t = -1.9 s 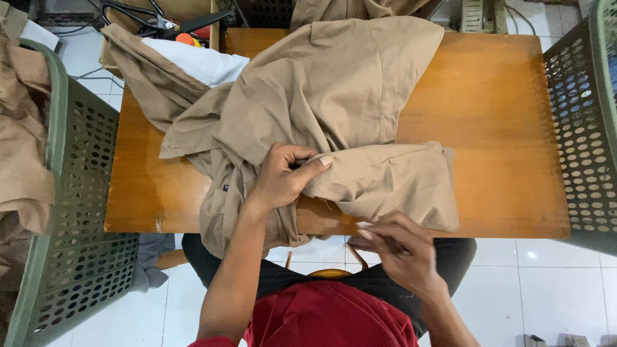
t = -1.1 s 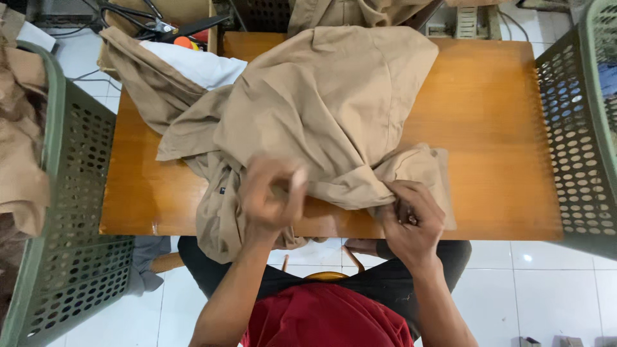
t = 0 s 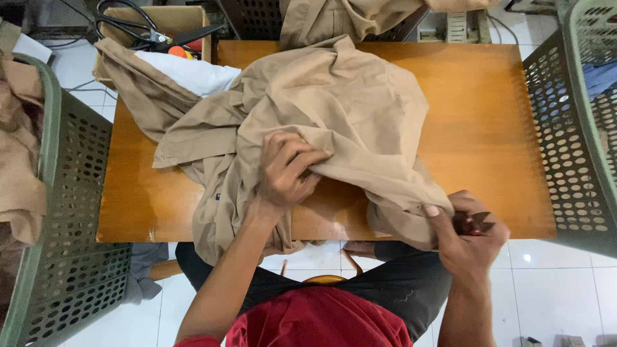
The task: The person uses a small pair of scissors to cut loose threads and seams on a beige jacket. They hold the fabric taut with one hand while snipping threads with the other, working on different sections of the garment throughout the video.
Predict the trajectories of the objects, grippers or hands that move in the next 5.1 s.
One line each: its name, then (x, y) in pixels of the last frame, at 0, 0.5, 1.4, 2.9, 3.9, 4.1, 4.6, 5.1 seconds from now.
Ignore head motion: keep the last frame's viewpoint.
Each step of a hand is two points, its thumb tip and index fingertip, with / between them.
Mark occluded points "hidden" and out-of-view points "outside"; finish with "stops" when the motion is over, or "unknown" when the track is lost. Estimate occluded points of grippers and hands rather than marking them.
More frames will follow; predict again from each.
beige garment: (304, 135) (305, 136) (302, 138) (300, 138) (302, 148) stops
small red-handled thread snips: (474, 225) (441, 247) (447, 256) (453, 245) (511, 175) (482, 176) (409, 178) (412, 174)
left hand: (323, 164)/(328, 151) (310, 172)/(327, 173) (318, 180)/(331, 186) (299, 172)/(275, 148) (288, 167)/(252, 195) (298, 165)/(258, 186) (263, 177)/(261, 171) (293, 198)/(289, 200)
right hand: (430, 203)/(434, 209) (392, 229)/(419, 214) (428, 223)/(428, 231) (427, 210)/(428, 211) (486, 157)/(496, 148) (422, 175)/(434, 163) (376, 167)/(373, 158) (378, 160)/(377, 155)

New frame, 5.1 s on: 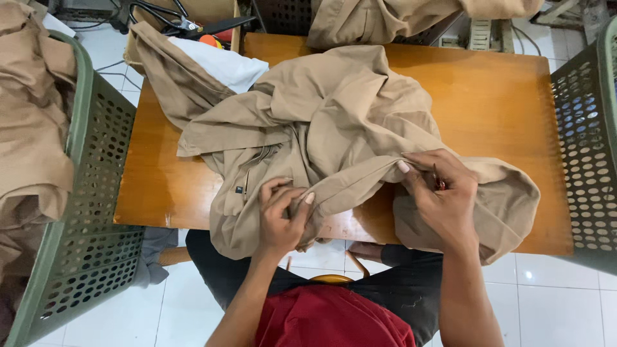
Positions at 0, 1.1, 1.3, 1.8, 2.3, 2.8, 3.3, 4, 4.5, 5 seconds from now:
beige garment: (323, 147) (330, 145) (327, 144) (328, 143) (327, 143) (330, 142) (331, 152) (334, 153) stops
small red-handled thread snips: (438, 179) (378, 224) (383, 221) (413, 217) (422, 224) (429, 231) (436, 237) (460, 248) (481, 243) (481, 240)
left hand: (312, 194)/(308, 196) (327, 185)/(329, 187) (331, 191)/(335, 195) (329, 182)/(331, 181) (321, 179)/(322, 179) (338, 211)/(340, 210) (291, 159)/(279, 145) (303, 160)/(255, 130) (270, 138)/(248, 129) (271, 148)/(271, 136)
right hand: (403, 163)/(403, 158) (342, 197)/(345, 191) (340, 195)/(344, 189) (369, 190)/(373, 191) (361, 281)/(364, 287) (392, 234)/(410, 212) (406, 219)/(404, 215) (431, 217)/(443, 223) (455, 210)/(460, 215) (454, 209)/(461, 214)

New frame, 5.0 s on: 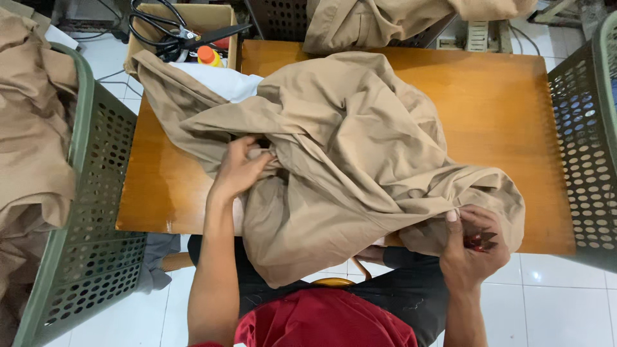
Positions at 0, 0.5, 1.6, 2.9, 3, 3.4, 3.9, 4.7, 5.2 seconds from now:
beige garment: (333, 159) (332, 161) (335, 159) (331, 147) (328, 148) (329, 140) (338, 147) (328, 151) (323, 146)
small red-handled thread snips: (480, 241) (486, 238) (482, 234) (480, 132) (471, 131) (360, 238) (409, 224) (390, 175) (411, 220)
left hand: (270, 153)/(270, 141) (252, 164)/(252, 138) (232, 105)/(220, 100) (317, 203)/(310, 200) (313, 189)/(310, 192) (284, 105)/(283, 108) (244, 66)/(248, 73) (346, 225)/(323, 215) (323, 161)/(321, 172)
right hand: (453, 210)/(460, 215) (460, 208)/(465, 212) (455, 205)/(460, 212) (440, 99)/(455, 104) (446, 99)/(455, 99) (326, 224)/(333, 222) (377, 211)/(381, 236) (357, 171)/(349, 180) (369, 185)/(384, 180)

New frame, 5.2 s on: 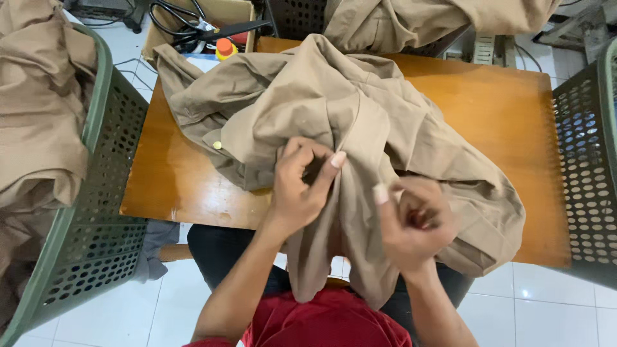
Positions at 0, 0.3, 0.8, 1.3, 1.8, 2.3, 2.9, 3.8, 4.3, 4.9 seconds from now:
beige garment: (339, 140) (346, 137) (343, 144) (348, 145) (352, 135) (355, 146) stops
small red-handled thread snips: (420, 218) (399, 217) (427, 190) (409, 192) (393, 245) (408, 226) (418, 229) (421, 224) (417, 227) (412, 230)
left hand: (339, 155)/(335, 166) (350, 147)/(345, 160) (372, 184)/(345, 184) (341, 177)/(342, 194) (350, 149)/(344, 164) (342, 135)/(340, 149) (351, 132)/(350, 147) (352, 132)/(351, 147) (351, 129)/(347, 147) (352, 128)/(342, 150)
right hand: (380, 182)/(396, 177) (366, 195)/(363, 198) (396, 184)/(390, 194) (376, 173)/(378, 173) (355, 232)/(365, 224) (384, 196)/(381, 190) (397, 195)/(396, 196) (404, 194)/(401, 195) (416, 250)/(414, 253) (380, 210)/(387, 209)

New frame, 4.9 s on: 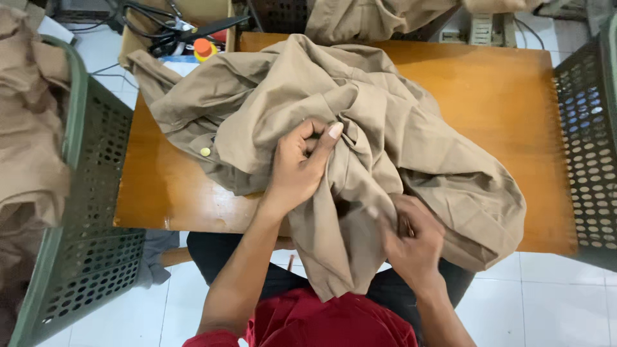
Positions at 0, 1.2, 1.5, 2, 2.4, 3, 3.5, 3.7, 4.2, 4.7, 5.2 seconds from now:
beige garment: (345, 145) (327, 153) (326, 156) (322, 156) (313, 149) (313, 151) (316, 153) (318, 153) (330, 150) stops
small red-handled thread snips: (408, 228) (444, 170) (397, 290) (366, 266) (390, 275) (385, 275) (386, 262) stops
left hand: (337, 128)/(329, 151) (278, 186)/(298, 173) (276, 199)/(277, 182) (298, 204)/(298, 187) (274, 209)/(259, 199) (311, 259)/(315, 234) (336, 263)/(326, 252) (354, 268)/(335, 286) (368, 270)/(351, 283) (368, 271)/(355, 274) (368, 269)/(355, 263)
right hand: (374, 209)/(381, 208) (399, 152)/(406, 152) (332, 292)/(354, 252) (337, 240)/(343, 227) (364, 236)/(370, 230) (340, 254)/(347, 241) (397, 275)/(372, 224) (390, 273)/(386, 246) (392, 273)/(386, 253) stops

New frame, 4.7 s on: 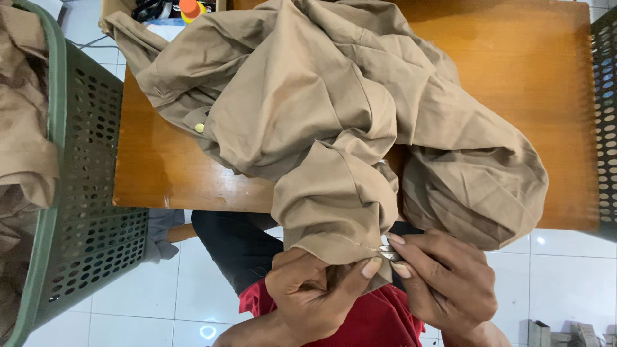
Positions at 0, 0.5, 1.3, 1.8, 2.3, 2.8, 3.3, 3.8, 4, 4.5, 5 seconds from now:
small red-handled thread snips: (390, 253) (389, 249) (393, 249) (390, 251) (389, 250) (387, 249) (387, 249) (408, 252) (419, 253) (450, 235) (425, 238)
left hand: (374, 259)/(360, 262) (374, 256)/(359, 250) (377, 257)/(361, 252) (376, 256)/(356, 264) (378, 259)/(362, 251) (378, 259)/(359, 258) (379, 258)/(358, 265) (378, 258)/(354, 267) (378, 253)/(363, 256) (360, 245)/(349, 235) (336, 237)/(330, 226)
right hand: (402, 257)/(395, 241) (400, 256)/(396, 239) (405, 256)/(399, 238) (404, 257)/(397, 238) (401, 258)/(396, 239) (401, 253)/(397, 238) (397, 251)/(396, 241) (415, 262)/(411, 233) (383, 258)/(396, 220) (424, 219)/(424, 237) (397, 222)/(400, 220)

